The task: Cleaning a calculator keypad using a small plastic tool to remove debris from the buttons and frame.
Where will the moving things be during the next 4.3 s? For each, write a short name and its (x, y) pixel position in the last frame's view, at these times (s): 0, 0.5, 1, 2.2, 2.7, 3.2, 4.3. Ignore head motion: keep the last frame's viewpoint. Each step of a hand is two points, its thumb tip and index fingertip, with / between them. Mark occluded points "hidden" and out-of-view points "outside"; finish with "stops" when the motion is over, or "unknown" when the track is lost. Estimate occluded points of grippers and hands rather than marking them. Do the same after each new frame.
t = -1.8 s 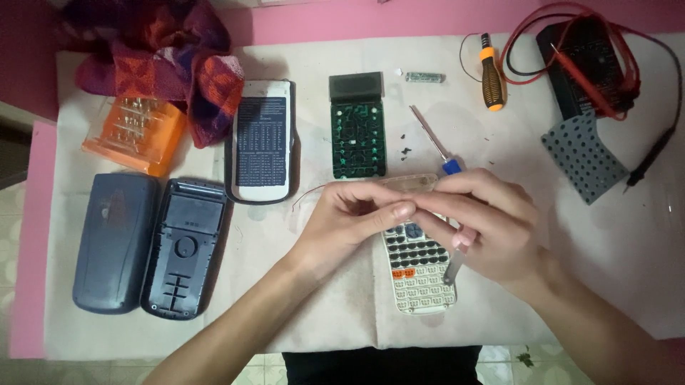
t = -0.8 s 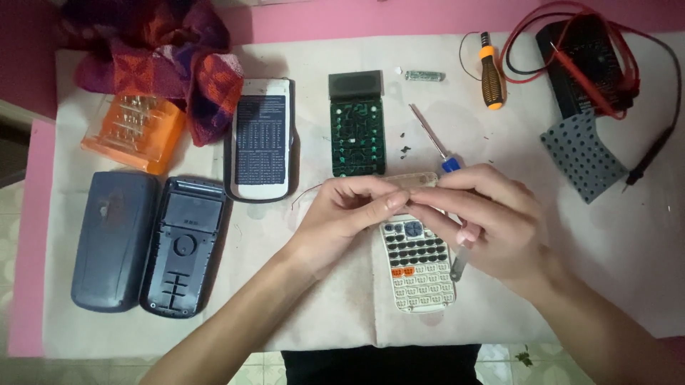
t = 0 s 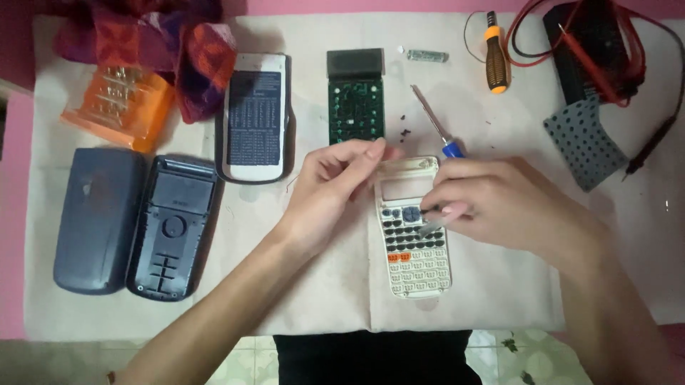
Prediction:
right hand: (442, 207)/(424, 210) (450, 210)/(432, 217) stops

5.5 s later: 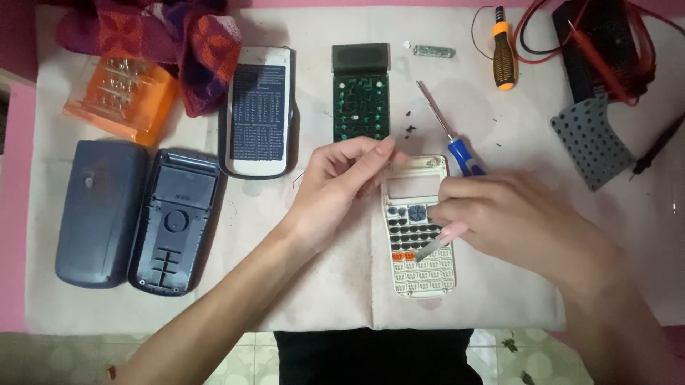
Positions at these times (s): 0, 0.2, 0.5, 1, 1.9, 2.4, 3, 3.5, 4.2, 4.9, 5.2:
small pink-handled blade tool: (453, 231) (451, 228) (450, 224) (448, 223) (450, 219) (451, 220) (450, 224) (476, 226) (501, 229) (512, 229) (497, 235)
small dark calculator button: hidden hidden hidden hidden hidden hidden hidden hidden hidden (412, 197) (418, 209)
left hand: (389, 144)/(407, 164) (388, 144)/(406, 164) (387, 144)/(406, 160) (388, 143)/(407, 163) (388, 145)/(406, 165) (386, 145)/(405, 165) (389, 146)/(406, 162) (414, 184)/(428, 181) (425, 218)/(446, 210) (408, 182)/(421, 208) (417, 197)/(404, 230)
right hand: (463, 233)/(452, 232) (451, 231)/(458, 232) (450, 224)/(443, 221) (441, 234)/(442, 224) (443, 230)/(440, 228) (446, 229)/(443, 224) (442, 234)/(440, 228) (452, 240)/(438, 236) (437, 220)/(432, 206) (434, 214)/(439, 188) (419, 223)/(429, 189)

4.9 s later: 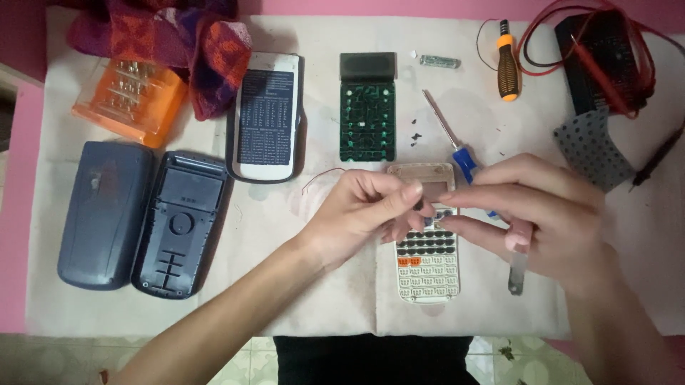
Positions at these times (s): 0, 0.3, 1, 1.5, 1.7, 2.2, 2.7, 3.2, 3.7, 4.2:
small pink-handled blade tool: (519, 236) (505, 242) (498, 256) (496, 240) (502, 239) (466, 227) (464, 224) (487, 222) (476, 223) (478, 221)
small dark calculator button: (420, 203) (427, 216) hidden hidden hidden hidden hidden hidden hidden hidden
left hand: (417, 189)/(429, 214) (427, 203)/(412, 235) (436, 220)/(431, 240) (432, 215)/(439, 212) (431, 213)/(436, 220) (415, 175)/(428, 197) (418, 181)/(432, 196) (434, 252)/(439, 237) (441, 255)/(447, 234) (440, 254)/(440, 238)
right hand: (442, 221)/(448, 195) (427, 229)/(438, 195) (437, 216)/(445, 215) (435, 211)/(451, 200) (437, 217)/(444, 199) (458, 222)/(445, 229) (461, 222)/(448, 227) (483, 220)/(466, 227) (476, 224)/(459, 229) (479, 220)/(459, 226)

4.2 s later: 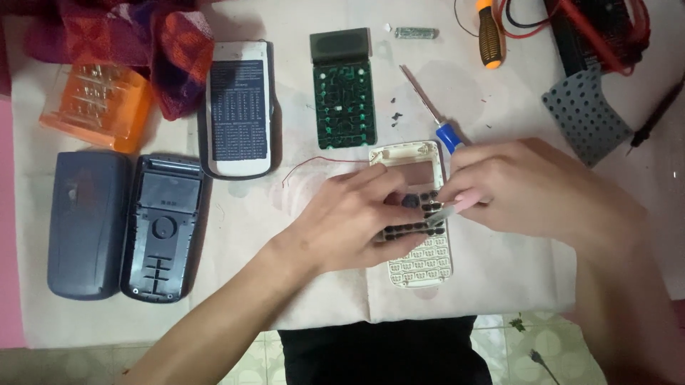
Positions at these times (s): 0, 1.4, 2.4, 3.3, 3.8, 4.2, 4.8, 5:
small pink-handled blade tool: (466, 199) (464, 201) (452, 209) (456, 205) stops
left hand: (424, 238)/(423, 221) (418, 227)/(396, 222) (398, 177)/(382, 183) stops
right hand: (466, 199)/(446, 206) (466, 200)/(447, 207) (463, 210)/(445, 215) (459, 205)/(443, 209) (457, 209)/(448, 211) stops

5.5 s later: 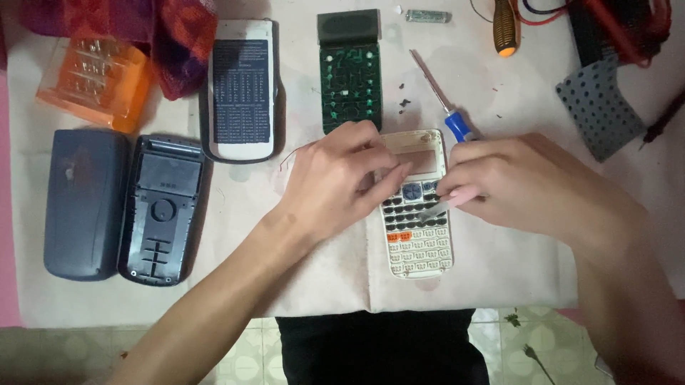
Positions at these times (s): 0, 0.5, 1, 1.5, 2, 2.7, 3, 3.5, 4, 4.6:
small pink-handled blade tool: (461, 196) (460, 194) (460, 199) (487, 177) (478, 194) (488, 203) (471, 200) (460, 193) (459, 200) (463, 198)
left hand: (407, 167)/(392, 175) (407, 169)/(392, 175) (408, 170)/(393, 175) (408, 177)/(410, 169) (407, 181)/(408, 176) (410, 188)/(406, 171) (413, 183)/(409, 173) stops
right hand: (457, 197)/(452, 200) (458, 199)/(460, 204) (464, 196)/(464, 206) (489, 173)/(454, 179) (488, 184)/(434, 192) (492, 194)/(456, 204) (473, 188)/(452, 201) (456, 197)/(452, 198) (452, 197)/(454, 201) (461, 206)/(457, 203)

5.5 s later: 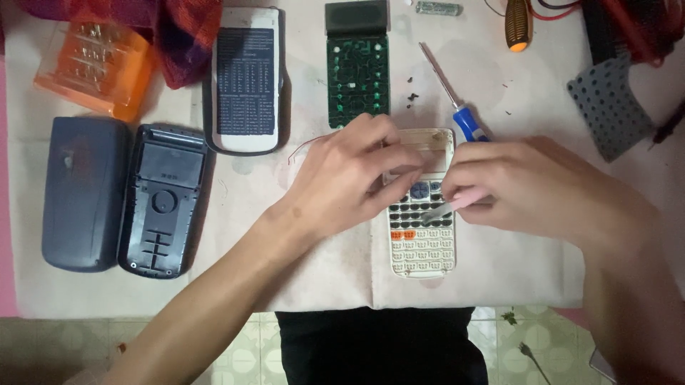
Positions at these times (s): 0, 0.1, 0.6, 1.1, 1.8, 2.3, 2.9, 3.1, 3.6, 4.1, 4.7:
small pink-handled blade tool: (468, 198) (466, 202) (464, 203) (493, 199) (503, 231) (515, 234) (486, 237) (481, 238) (477, 154) (441, 156) (434, 168)
small dark calculator button: hidden hidden hidden hidden hidden (426, 183) (405, 165) (402, 159) (397, 137) (384, 140) (371, 136)
left hand: (416, 172)/(417, 164) (415, 174)/(413, 166) (417, 172)/(418, 165) (424, 178)/(423, 171) (428, 190)/(431, 169) (431, 201)/(425, 180) (414, 185)/(402, 166) (407, 176)/(400, 155) (395, 147)/(394, 123) (385, 150)/(380, 123) (374, 144)/(368, 124)
right hand: (469, 203)/(464, 203) (468, 202)/(464, 210) (469, 204)/(468, 205) (476, 173)/(458, 197) (479, 224)/(441, 176) (516, 237)/(435, 175) (422, 193)/(423, 167) (420, 192)/(421, 164) (462, 164)/(490, 147) (440, 168)/(439, 134) (428, 181)/(435, 145)

